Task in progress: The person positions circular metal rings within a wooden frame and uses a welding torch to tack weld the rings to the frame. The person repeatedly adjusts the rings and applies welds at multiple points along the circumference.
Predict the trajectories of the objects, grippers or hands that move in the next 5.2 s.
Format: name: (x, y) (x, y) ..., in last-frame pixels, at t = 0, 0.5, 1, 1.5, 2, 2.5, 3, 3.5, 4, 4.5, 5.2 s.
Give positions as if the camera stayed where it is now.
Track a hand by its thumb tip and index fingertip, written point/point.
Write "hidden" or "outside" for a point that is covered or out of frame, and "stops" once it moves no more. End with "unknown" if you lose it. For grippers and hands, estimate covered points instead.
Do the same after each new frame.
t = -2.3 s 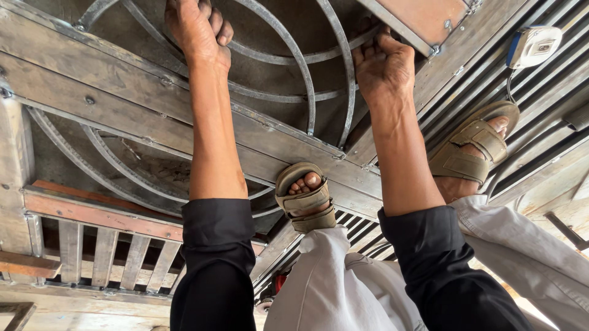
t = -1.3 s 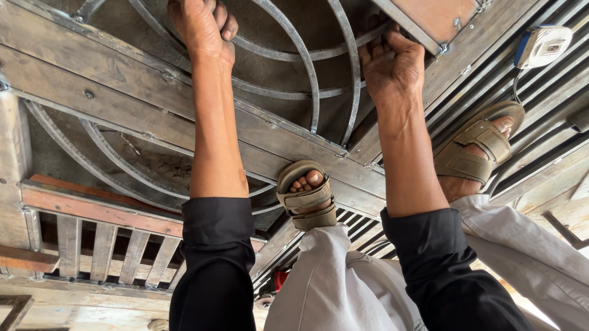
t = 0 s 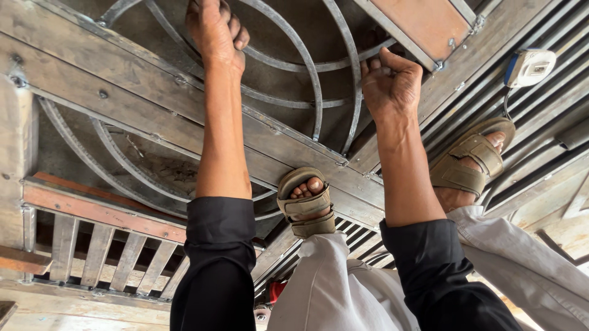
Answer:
blue and white tape measure: (531, 68) (531, 68) (531, 68) (531, 68) (531, 68) (531, 68) (531, 68) (531, 68) (486, 78) (451, 86) (503, 140)
curved metal ring strip: (278, 63) (279, 64) (279, 64) (278, 64) (278, 67) (278, 67) (276, 66) (277, 62) (291, 65) (287, 68) (285, 72)
left hand: outside/(213, 3) outside/(216, 4) outside/(215, 5) outside/(215, 8) outside/(214, 20) outside/(216, 18) (211, 0)/(216, 21) outside/(217, 13) outside/(221, 4) outside/(218, 19) (227, 5)/(222, 19)
right hand: (382, 49)/(391, 49) (387, 52)/(391, 49) (396, 47)/(393, 38) (396, 47)/(394, 38) (388, 49)/(390, 41) (389, 46)/(389, 41) (380, 54)/(383, 50) (537, 49)/(543, 59) (511, 54)/(519, 61) (439, 81)/(466, 71) (490, 145)/(494, 128)

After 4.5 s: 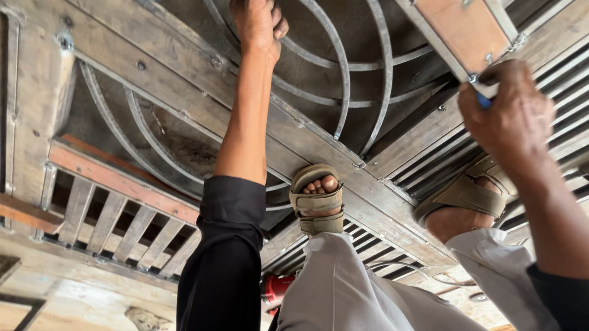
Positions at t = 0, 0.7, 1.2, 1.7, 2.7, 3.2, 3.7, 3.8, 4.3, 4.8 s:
blue and white tape measure: (486, 92) (524, 153) (508, 127) (501, 122) (502, 124) (550, 81) (548, 56) stops
curved metal ring strip: (318, 61) (314, 64) (303, 60) (296, 59) (308, 60) (333, 58) (350, 41) (350, 45) (317, 63) (313, 54)
left hand: outside/(257, 4) outside/(260, 6) outside/(248, 1) outside/(243, 3) outside/(252, 5) outside/(282, 6) outside outside outside/(262, 13) outside
right hand: (469, 88)/(497, 81) (509, 157)/(514, 141) (487, 129)/(491, 117) (483, 122)/(489, 111) (488, 133)/(494, 108) (564, 64)/(572, 54) (470, 70)/(476, 61) (426, 88)/(424, 79) (404, 68)/(412, 56) (407, 72)/(425, 31)

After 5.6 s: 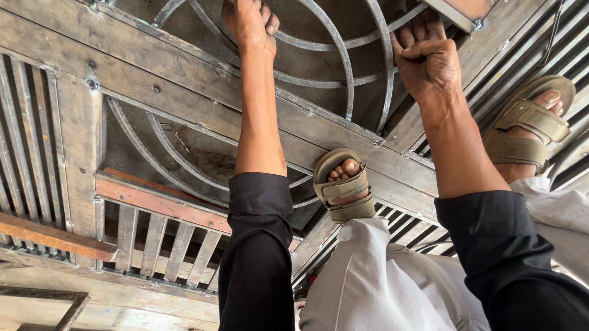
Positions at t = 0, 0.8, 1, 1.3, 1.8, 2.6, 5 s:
left hand: outside outside/(252, 3) stops
right hand: (408, 53)/outside (408, 58)/(421, 1) (408, 59)/(420, 1) (409, 59)/(421, 3) (408, 56)/outside (408, 51)/(421, 10) outside

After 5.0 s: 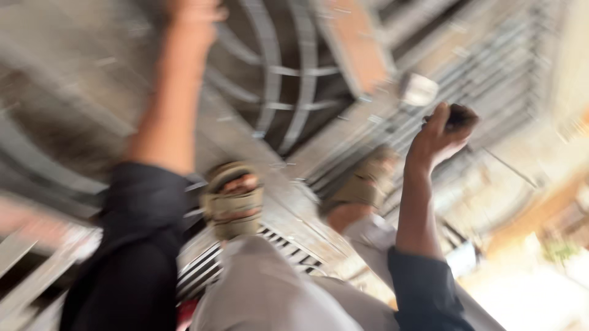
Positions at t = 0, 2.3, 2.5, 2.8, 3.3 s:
black welding electrode holder: hidden (450, 37) (438, 50) stops
right hand: (431, 108)/(442, 109) (440, 55)/(465, 40) (366, 92)/(371, 91) (321, 75)/(331, 79) (328, 70)/(332, 65)

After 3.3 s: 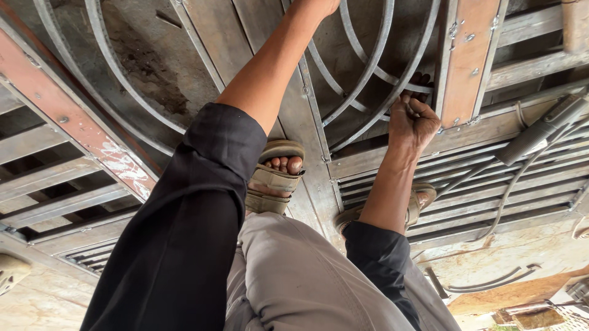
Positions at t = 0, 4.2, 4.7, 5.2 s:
black welding electrode holder: (541, 130) (552, 114) (559, 161) (433, 179)
right hand: (413, 100)/(419, 97) (528, 126)/(574, 131) (568, 133)/(586, 134) (415, 178)/(441, 178)

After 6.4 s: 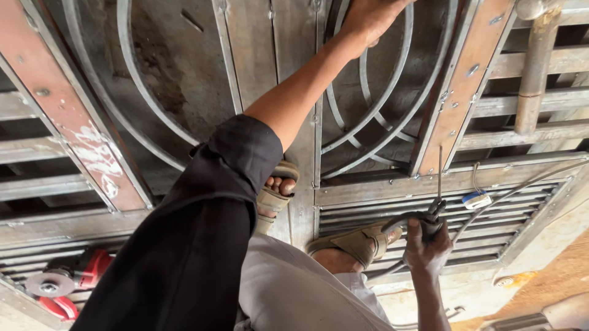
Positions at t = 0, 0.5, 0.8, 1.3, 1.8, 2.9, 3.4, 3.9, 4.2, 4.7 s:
black welding electrode holder: (430, 223) (435, 224) (436, 222) (429, 219) (423, 216) (398, 206) (397, 205) (393, 204) (390, 201) (387, 207)
left hand: outside/(394, 15) (401, 6)/(384, 25) (398, 5)/(381, 24) (396, 12)/(378, 27) (395, 13)/(376, 29) unknown
right hand: (416, 221)/(421, 224) (424, 223)/(425, 225) (421, 219)/(421, 223) (417, 218)/(418, 219) (410, 215)/(417, 217) (380, 206)/(400, 213) (380, 204)/(399, 209) (375, 204)/(398, 209) (371, 201)/(396, 206) (365, 201)/(391, 205)

